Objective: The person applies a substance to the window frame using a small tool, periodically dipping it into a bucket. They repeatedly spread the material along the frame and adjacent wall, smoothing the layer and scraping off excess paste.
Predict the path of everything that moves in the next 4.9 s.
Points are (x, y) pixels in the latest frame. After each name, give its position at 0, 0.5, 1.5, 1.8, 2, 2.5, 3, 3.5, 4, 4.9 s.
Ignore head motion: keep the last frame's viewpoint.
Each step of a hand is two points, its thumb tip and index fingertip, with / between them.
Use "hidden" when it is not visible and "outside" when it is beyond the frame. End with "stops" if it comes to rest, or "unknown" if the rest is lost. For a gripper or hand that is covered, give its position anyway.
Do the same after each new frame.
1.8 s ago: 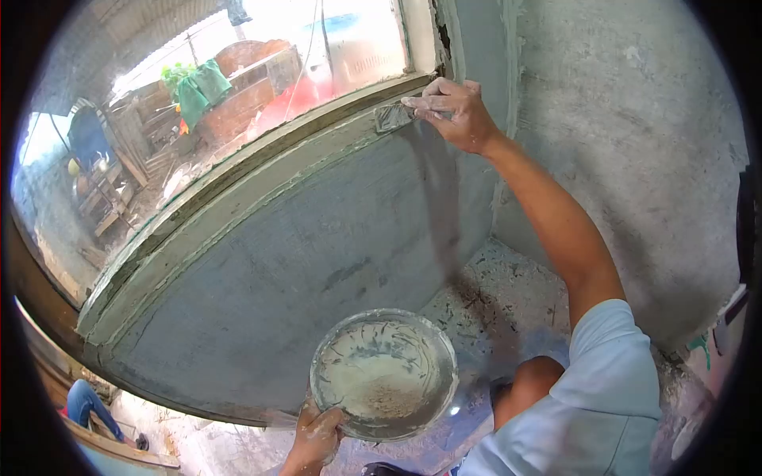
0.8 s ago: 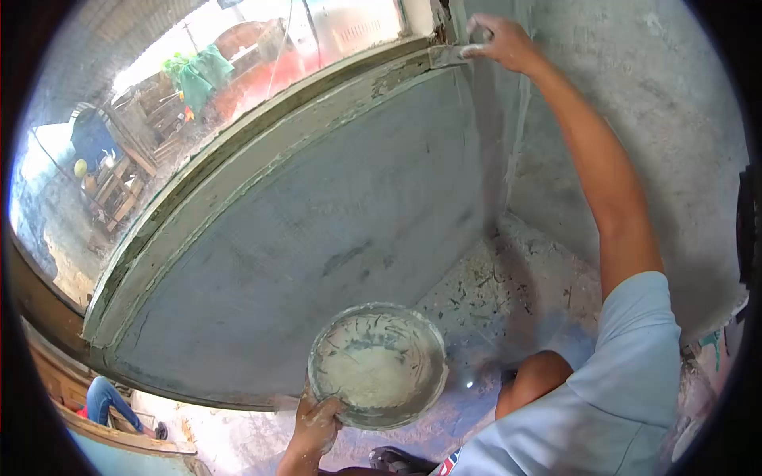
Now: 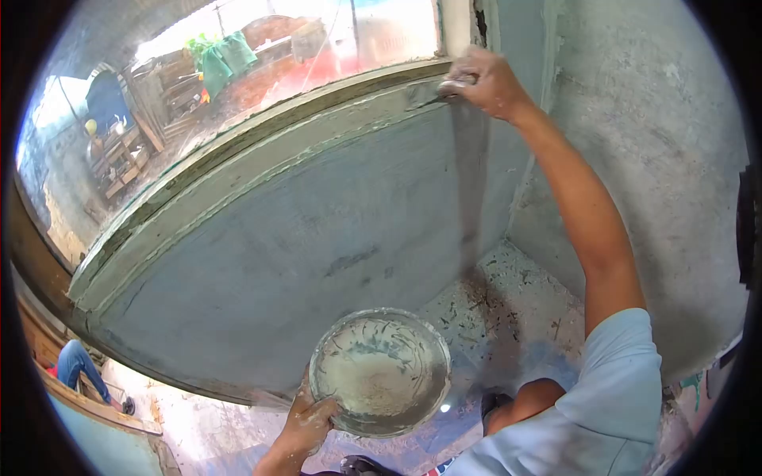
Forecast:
narrow putty knife: (438, 89) (401, 99) (444, 87) (352, 113) (405, 96) (328, 121) (454, 80) (366, 91) (248, 164) (407, 88)
wide metal scraper: (275, 401) (273, 402) (268, 405) (260, 403) (262, 405) (263, 403) (280, 407) (266, 417) (261, 415) (273, 410)
right hand: (444, 86)/(453, 77) (407, 96)/(415, 83) (451, 90)/(458, 81) (364, 111)/(373, 95) (409, 97)/(419, 86) (335, 119)/(346, 102) (458, 81)/(469, 71) (382, 87)/(387, 71) (260, 159)/(267, 139) (414, 85)/(429, 72)

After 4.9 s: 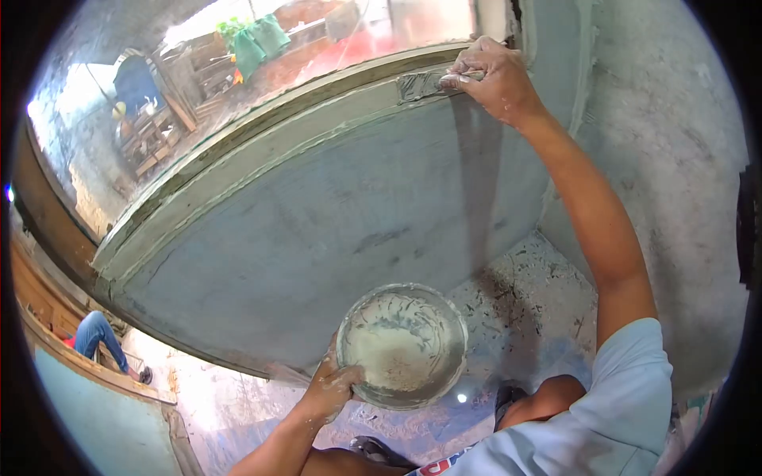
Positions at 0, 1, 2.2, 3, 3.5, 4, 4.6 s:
narrow putty knife: (438, 82) (287, 100) (435, 68) (262, 129) (333, 114) (429, 67) (525, 184)
wide metal scraper: (292, 376) (263, 384) (280, 374) (270, 382) (286, 377) (291, 374) (299, 375)
right hand: (444, 80)/(458, 68) (284, 100)/(294, 89) (459, 74)/(435, 66) (313, 122)/(261, 119) (372, 116)/(338, 112) (466, 75)/(433, 64) (544, 208)/(535, 190)

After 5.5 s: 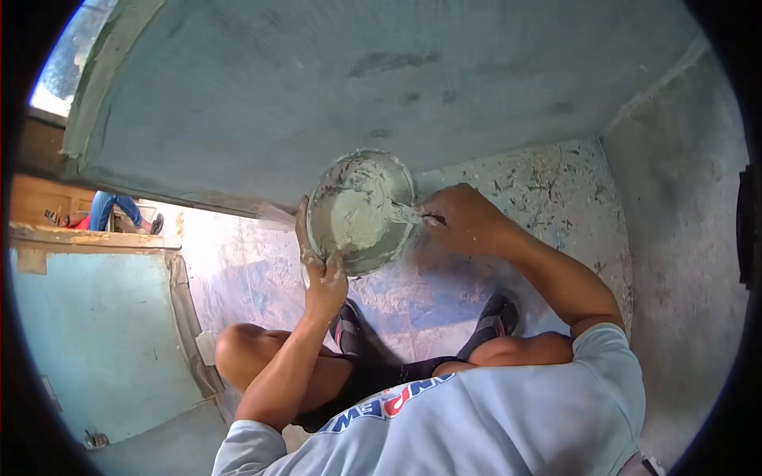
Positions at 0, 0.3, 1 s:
narrow putty knife: (405, 213) (408, 222) (429, 206)
left hand: (332, 256)/(315, 235) (341, 258)/(325, 228) (345, 255)/(339, 231)
right hand: (432, 224)/(424, 213) (424, 235)/(426, 226) (449, 218)/(434, 205)

